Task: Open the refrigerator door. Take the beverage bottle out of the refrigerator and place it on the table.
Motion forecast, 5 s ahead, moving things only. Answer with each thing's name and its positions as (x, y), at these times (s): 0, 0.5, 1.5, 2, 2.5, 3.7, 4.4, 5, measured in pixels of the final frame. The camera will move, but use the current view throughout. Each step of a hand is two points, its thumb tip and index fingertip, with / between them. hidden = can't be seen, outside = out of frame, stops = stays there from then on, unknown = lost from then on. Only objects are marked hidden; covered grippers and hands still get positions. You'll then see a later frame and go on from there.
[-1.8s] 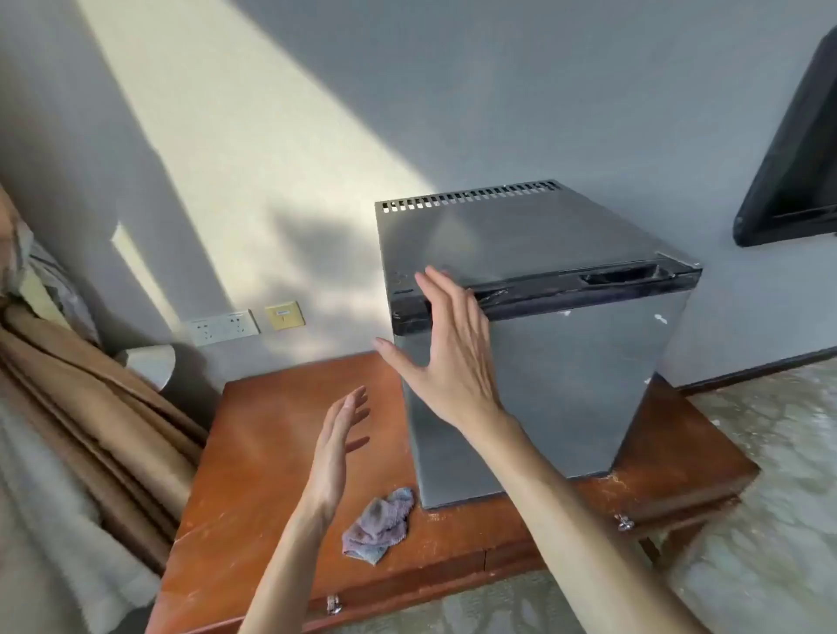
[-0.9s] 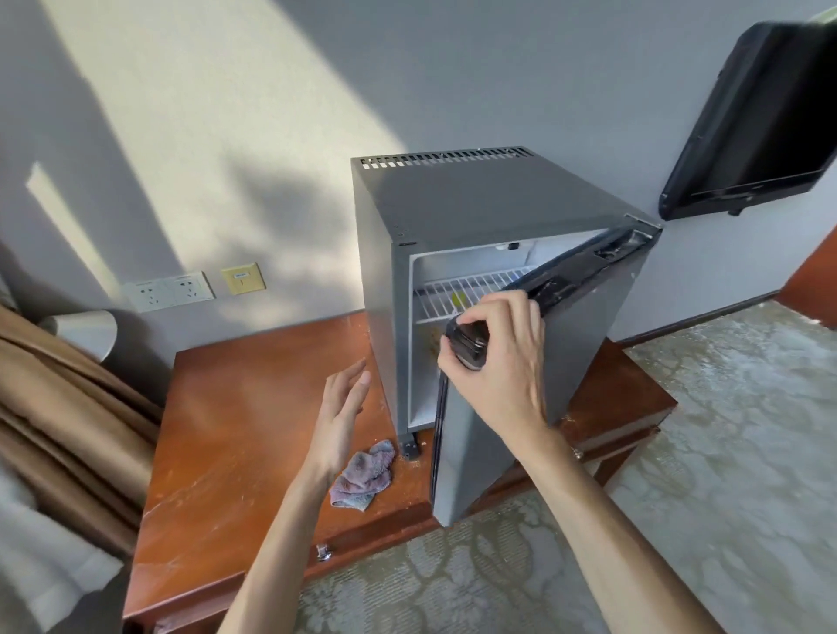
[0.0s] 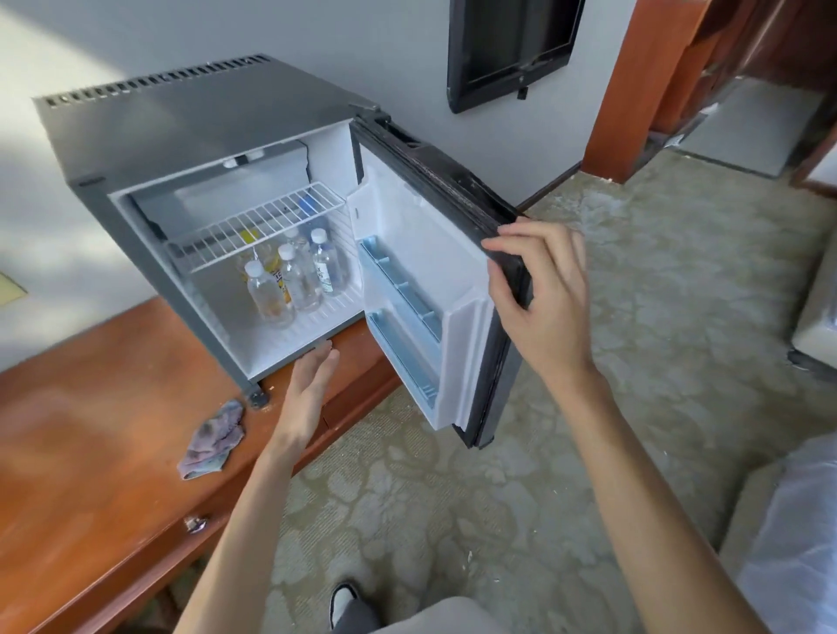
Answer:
mini fridge door: (432, 281) (426, 335) stops
clear white-capped water bottle: (267, 293) (267, 293) (266, 299) (262, 375) (115, 462) outside stops
clear white-capped water bottle: (298, 278) (298, 278) (294, 276) (323, 338) (211, 394) (62, 436) stops
left hand: (337, 349)/(334, 341) (294, 323)/(265, 318) (289, 307)/(266, 292) (274, 357)/(258, 365) (130, 435)/(106, 456) (28, 478)/outside (268, 378)/(250, 376) (272, 295)/(237, 285)
right hand: (503, 257)/(498, 241) (328, 311)/(339, 283) (281, 291)/(302, 274) (307, 345)/(321, 326) (187, 407)/(207, 380) (42, 463)/(66, 418) (293, 313)/(315, 294) (301, 270)/(325, 242)

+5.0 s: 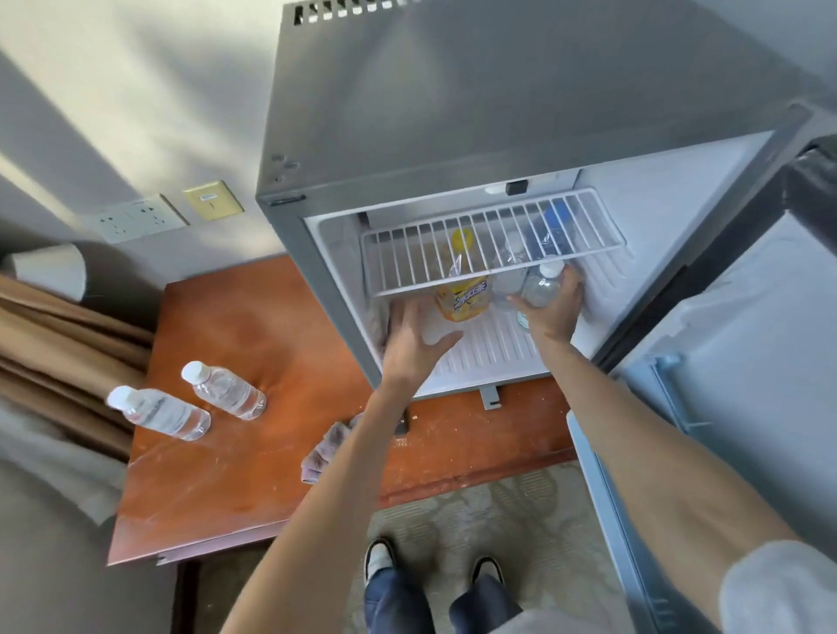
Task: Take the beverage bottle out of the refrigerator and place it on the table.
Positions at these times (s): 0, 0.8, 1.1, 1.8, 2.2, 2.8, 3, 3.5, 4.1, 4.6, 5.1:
white-capped water bottle with pale blue label: (539, 290) (530, 334) (534, 368) (384, 435) (252, 433) (228, 438) stops
yellow-capped iced tea bottle: (463, 281) (469, 298) (468, 351) (284, 485) (167, 490) (167, 468) (169, 463) (166, 468) stops
clear white-capped water bottle: (514, 261) (514, 261) (514, 261) (514, 261) (514, 261) (514, 261) (514, 261) (514, 261) (514, 261) (509, 257) (476, 309)
left hand: (461, 336)/(424, 301) (486, 309)/(450, 285) (489, 371)/(459, 324) (277, 491)/(238, 472) (155, 491)/(117, 473) (146, 494)/(116, 453) (152, 491)/(120, 450) (161, 500)/(106, 474) (464, 410)/(443, 389) (533, 285)/(493, 250) (498, 307)/(467, 290)
right hand: (506, 299)/(553, 270) (495, 341)/(531, 316) (498, 373)/(536, 347) (360, 447)/(378, 408) (221, 447)/(242, 409) (195, 466)/(218, 420) (196, 464)/(224, 415) (212, 465)/(240, 416) (502, 375)/(506, 375) (546, 325)/(557, 318) (526, 270)/(562, 263)

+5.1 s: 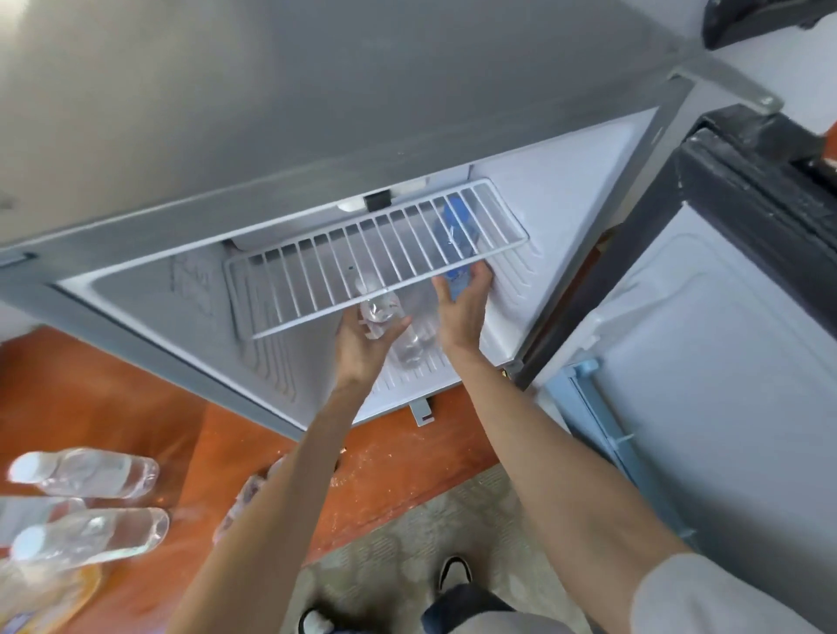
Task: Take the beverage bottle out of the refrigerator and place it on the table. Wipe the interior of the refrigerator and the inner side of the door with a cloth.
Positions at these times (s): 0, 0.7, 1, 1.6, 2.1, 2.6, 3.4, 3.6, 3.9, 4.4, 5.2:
purple-grey cloth: (245, 501) (245, 501) (245, 501) (245, 501) (245, 501) (245, 501) (245, 501) (241, 525) (263, 501) (346, 449) (279, 354)
clear white-capped water bottle: (390, 322) (361, 425) (331, 481) (204, 489) (169, 435) (156, 421) stops
blue-capped water bottle: (456, 246) (410, 276) (439, 319) (317, 489) (203, 475) (183, 474) (171, 485) stops
left hand: (411, 319)/(376, 303) (381, 425)/(347, 395) (350, 484)/(317, 458) (213, 490)/(175, 472) (180, 436)/(145, 427) (168, 428)/(142, 419) (46, 522)/(34, 511) (156, 543)/(147, 532) (187, 582)/(182, 566) (306, 477)/(289, 445) (159, 227)/(149, 140)
right hand: (434, 273)/(471, 259) (384, 298)/(422, 265) (410, 346)/(446, 320) (274, 521)/(307, 474) (152, 508)/(197, 445) (153, 517)/(187, 450) (246, 525)/(282, 459) (229, 556)/(262, 468) (243, 552)/(244, 494) (336, 465)/(351, 438) (267, 367)/(270, 343)

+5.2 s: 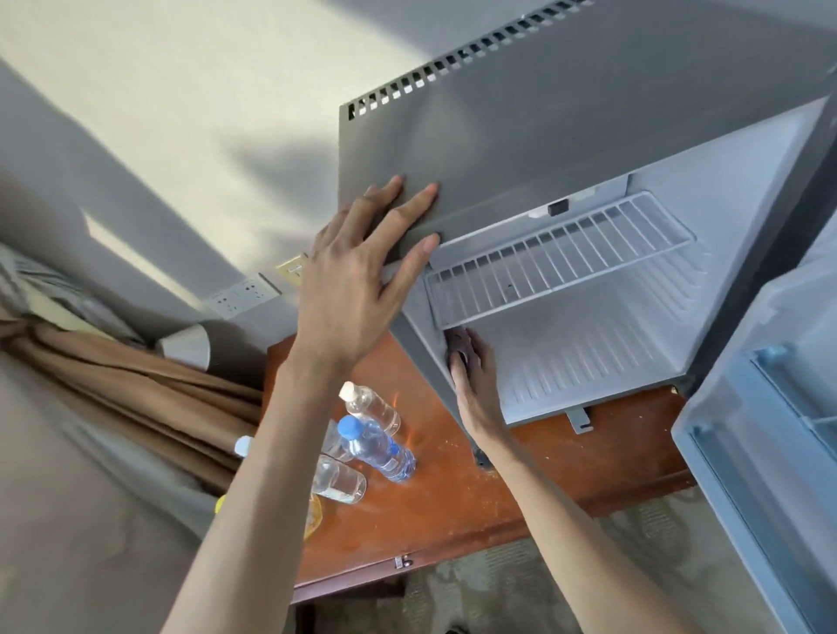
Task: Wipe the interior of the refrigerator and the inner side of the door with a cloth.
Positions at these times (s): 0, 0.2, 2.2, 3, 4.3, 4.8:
purple-grey cloth: (459, 345) (455, 369) (466, 360) (459, 348) (434, 286) (427, 293)
left hand: (427, 234)/(423, 187) (424, 230)/(425, 186) (448, 202)/(455, 162) stops
right hand: (453, 351)/(451, 337) (453, 378)/(458, 342) (470, 343)/(444, 355) (460, 336)/(445, 329) (403, 258)/(393, 239) (397, 276)/(394, 254)

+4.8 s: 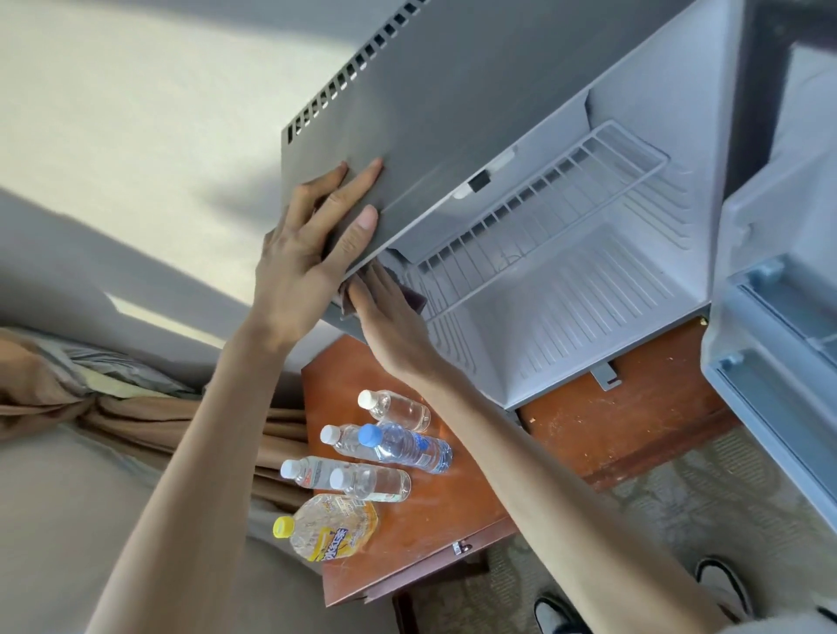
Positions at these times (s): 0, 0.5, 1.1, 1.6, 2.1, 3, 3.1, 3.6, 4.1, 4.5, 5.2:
purple-grey cloth: (396, 293) (393, 275) (443, 219) (480, 194) (642, 61) (610, 230) (627, 188) (591, 203) (566, 214) (571, 196) (530, 209)
left hand: (362, 209)/(368, 165) (366, 208)/(372, 160) (358, 220)/(368, 168) (359, 234)/(370, 173) (356, 229)/(375, 169) (476, 325)/(495, 280) (496, 348)/(516, 317) (390, 351)/(383, 318) (356, 265)/(328, 227) (364, 271)/(328, 227) (368, 268)/(329, 226)
right hand: (354, 287)/(353, 264) (406, 213)/(371, 216) (459, 167)/(405, 153) (515, 142)/(486, 133) (624, 22)/outside (645, 196)/(606, 189) (620, 157)/(593, 160) (526, 234)/(547, 200) (512, 249)/(514, 213) (521, 208)/(530, 186) (495, 228)/(492, 200)

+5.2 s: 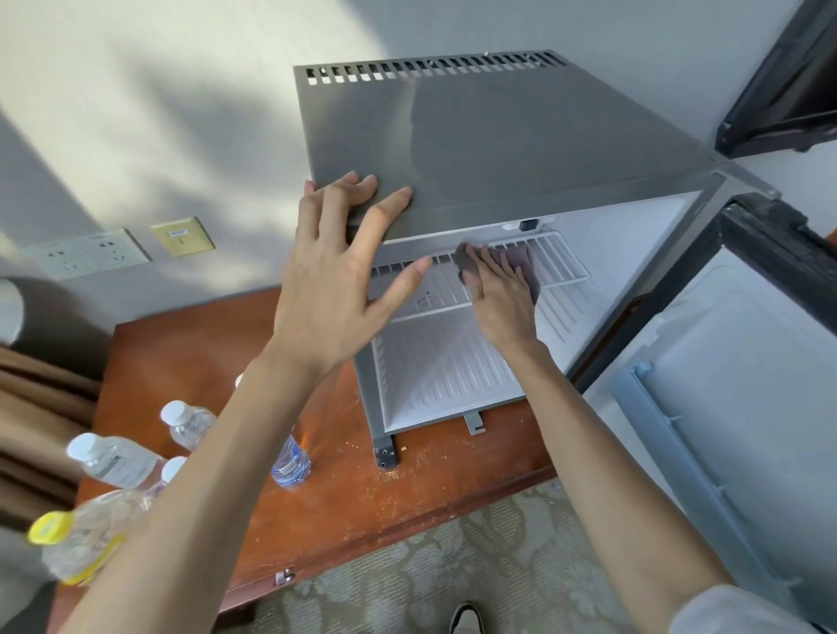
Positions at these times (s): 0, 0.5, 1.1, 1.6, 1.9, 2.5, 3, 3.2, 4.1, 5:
purple-grey cloth: (501, 267) (424, 283) (449, 361) (491, 358) (497, 334) (496, 327) (418, 353) (411, 356) (479, 380) (506, 355)
left hand: (416, 248)/(387, 191) (411, 250)/(387, 191) (414, 246)/(383, 195) (407, 242)/(378, 196) (408, 243)/(382, 190) (395, 233)/(387, 185) (397, 232)/(392, 186) (394, 234)/(390, 188) (399, 229)/(389, 189) (399, 224)/(391, 188)
right hand: (471, 268)/(470, 245) (384, 300)/(377, 275) (457, 354)/(441, 344) (463, 371)/(470, 347) (467, 344)/(476, 327) (463, 332)/(469, 323) (393, 365)/(392, 346) (382, 371)/(381, 349) (458, 401)/(458, 368) (485, 358)/(488, 343)

